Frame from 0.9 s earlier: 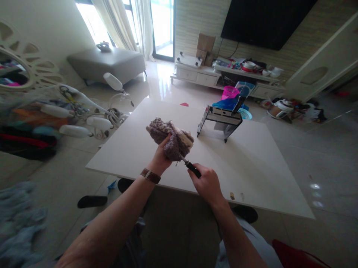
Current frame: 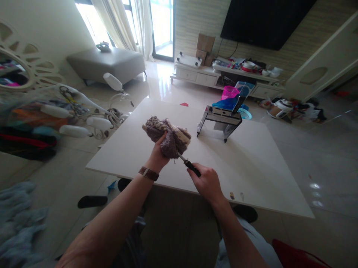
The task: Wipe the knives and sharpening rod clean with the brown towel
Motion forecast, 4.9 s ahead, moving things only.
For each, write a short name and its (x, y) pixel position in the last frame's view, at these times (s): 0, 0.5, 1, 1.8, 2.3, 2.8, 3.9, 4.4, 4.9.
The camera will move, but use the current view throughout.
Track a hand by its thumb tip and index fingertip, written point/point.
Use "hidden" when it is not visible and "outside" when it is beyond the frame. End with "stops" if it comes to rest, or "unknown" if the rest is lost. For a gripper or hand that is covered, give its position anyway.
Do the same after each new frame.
brown towel: (167, 136) (156, 131) (152, 131) (162, 135) (169, 138) (172, 140) (177, 143) stops
black-handled steel sharpening rod: (182, 157) (182, 157) (185, 157) (184, 157) (184, 158) (185, 159) (188, 164) stops
left hand: (168, 130)/(178, 129) (157, 124)/(169, 121) (154, 124)/(165, 120) (163, 128)/(174, 126) (170, 132)/(179, 130) (173, 135)/(181, 133) (177, 138)/(186, 137) stops
right hand: (189, 169)/(188, 169) (192, 169)/(190, 167) (196, 169)/(194, 166) (194, 169)/(192, 166) (193, 170)/(191, 168) stops

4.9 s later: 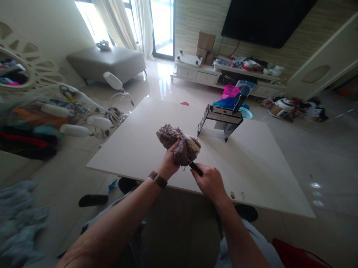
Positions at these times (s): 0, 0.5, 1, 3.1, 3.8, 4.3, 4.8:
brown towel: (179, 144) (179, 144) (164, 133) hidden (174, 141) (178, 144) (177, 145)
black-handled steel sharpening rod: (191, 165) (190, 164) (183, 157) (182, 156) (187, 160) (191, 162) (186, 155)
left hand: (180, 139)/(187, 137) (179, 138)/(188, 138) (164, 127)/(175, 126) unknown
right hand: (192, 170)/(192, 172) (192, 170)/(192, 172) (193, 169)/(192, 169) (191, 165)/(191, 170) (190, 166)/(192, 169) (192, 167)/(192, 169) (196, 163)/(195, 162)

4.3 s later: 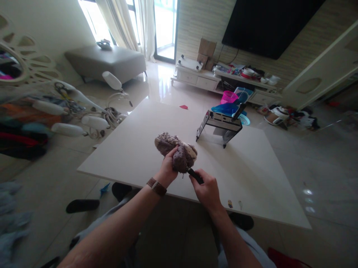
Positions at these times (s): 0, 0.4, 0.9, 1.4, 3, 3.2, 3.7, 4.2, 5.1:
brown towel: (177, 151) (176, 151) (175, 151) hidden (176, 150) (176, 149) (172, 145) (173, 146) (175, 148)
black-handled steel sharpening rod: (190, 170) (185, 162) (190, 168) (183, 162) (189, 169) (189, 169) (184, 166) (187, 167) (188, 168)
right hand: (191, 176)/(191, 179) (195, 171)/(195, 171) (190, 172)/(191, 173) (190, 171)/(190, 171) (189, 173)/(190, 176) (189, 174)/(190, 176) (188, 175)/(188, 178) (189, 173)/(189, 175) (189, 173)/(189, 174)

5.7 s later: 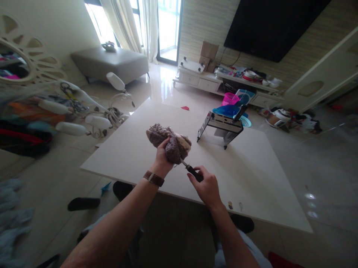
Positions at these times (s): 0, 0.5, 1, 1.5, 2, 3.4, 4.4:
brown towel: (169, 142) (172, 143) (177, 146) (168, 140) (168, 140) (174, 146) (173, 145)
left hand: (172, 137)/(180, 135) (174, 139)/(182, 137) (179, 142)/(186, 141) (170, 136)/(178, 133) (169, 135)/(177, 133) (176, 140)/(183, 140) (175, 139)/(183, 138)

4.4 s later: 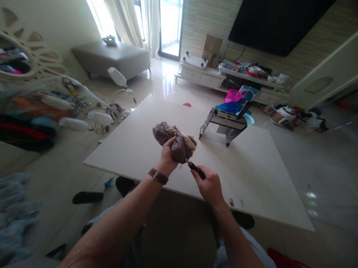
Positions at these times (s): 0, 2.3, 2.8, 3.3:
black-handled steel sharpening rod: (188, 162) (193, 167) (194, 168) (191, 163)

